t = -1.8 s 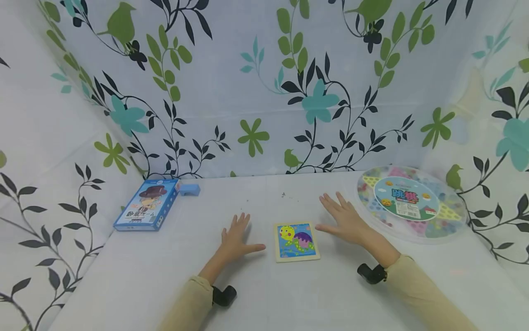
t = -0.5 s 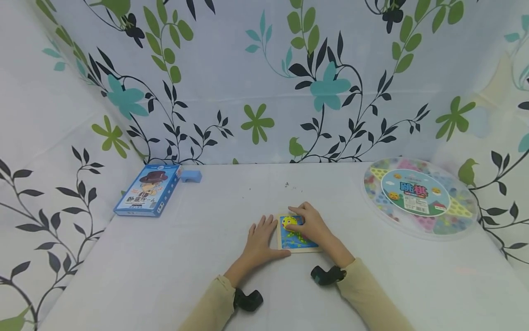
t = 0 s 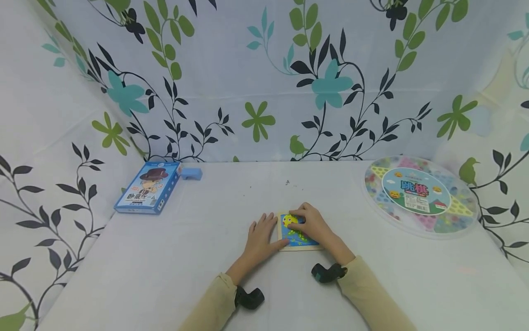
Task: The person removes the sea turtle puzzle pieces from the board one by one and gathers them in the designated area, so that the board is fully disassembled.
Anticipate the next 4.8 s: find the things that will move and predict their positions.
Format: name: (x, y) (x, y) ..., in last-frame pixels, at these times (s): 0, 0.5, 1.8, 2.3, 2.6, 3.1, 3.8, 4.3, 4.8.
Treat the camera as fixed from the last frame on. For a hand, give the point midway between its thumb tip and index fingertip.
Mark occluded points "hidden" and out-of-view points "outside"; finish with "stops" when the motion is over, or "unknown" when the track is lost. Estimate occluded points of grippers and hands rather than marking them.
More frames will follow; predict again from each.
blue corner puzzle piece with yellow turtle head: (287, 220) (287, 219) (288, 219) (291, 217) (297, 212) (321, 211) (328, 213) stops
right hand: (284, 218) (284, 218) (284, 216) (286, 214) (294, 211) (317, 210) (324, 211) stops

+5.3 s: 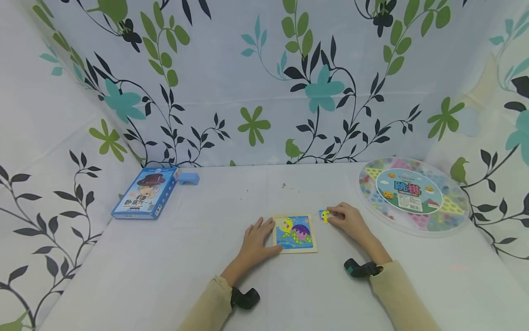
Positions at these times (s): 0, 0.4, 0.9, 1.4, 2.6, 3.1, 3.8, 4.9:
right hand: (323, 213) (322, 213) (322, 210) (309, 206) (289, 219) (290, 222) (289, 223) (284, 222)

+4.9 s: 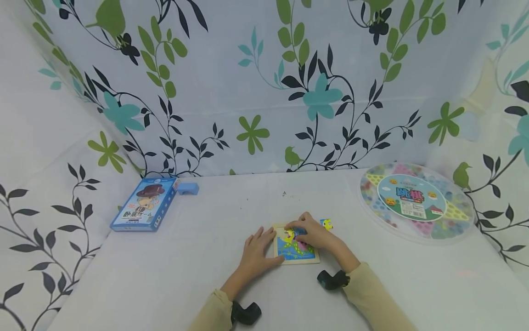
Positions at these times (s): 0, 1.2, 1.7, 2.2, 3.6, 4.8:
blue and yellow edge puzzle piece: (294, 233) (295, 230) (294, 230) (295, 229) (339, 220) (341, 223)
right hand: (285, 232) (288, 229) (289, 229) (291, 229) (338, 219) (339, 221)

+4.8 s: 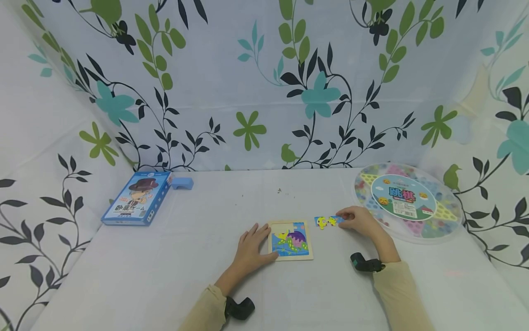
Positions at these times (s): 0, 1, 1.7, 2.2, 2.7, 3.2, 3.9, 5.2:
light blue corner puzzle piece: (299, 227) (299, 227) (299, 227) (299, 227) (299, 227) (299, 227) (299, 227) (311, 222)
right hand: (333, 219) (323, 205) (296, 225) (293, 227) (293, 227) (293, 227) (292, 228) (305, 223)

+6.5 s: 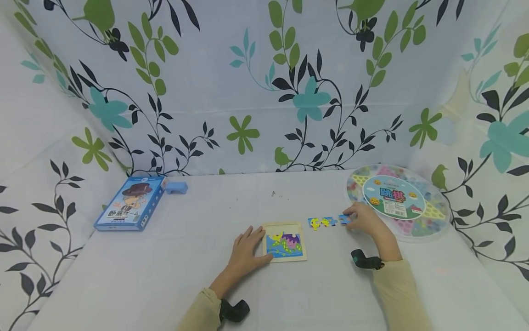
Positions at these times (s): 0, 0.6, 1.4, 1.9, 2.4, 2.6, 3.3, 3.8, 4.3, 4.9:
right hand: (340, 219) (339, 221) (340, 218) (328, 203) (303, 209) (292, 216) (268, 236) stops

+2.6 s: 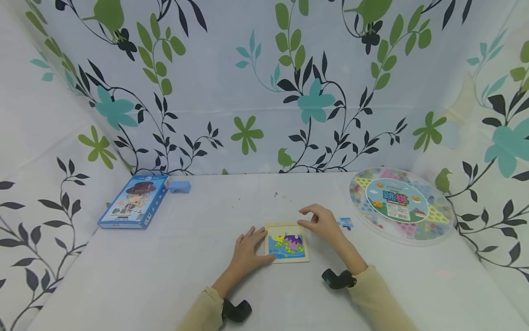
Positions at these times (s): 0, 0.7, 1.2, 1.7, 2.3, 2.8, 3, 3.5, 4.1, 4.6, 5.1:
blue puzzle piece with yellow turtle neck and flipper: (276, 242) (276, 242) (277, 241) (276, 241) (276, 242) (277, 241) (276, 241) (276, 241) (278, 241) (278, 238) (291, 240)
right hand: (295, 217) (271, 237) (270, 241) (270, 240) (272, 240) (271, 241) (272, 240) (272, 240) (273, 240) (274, 237) (288, 239)

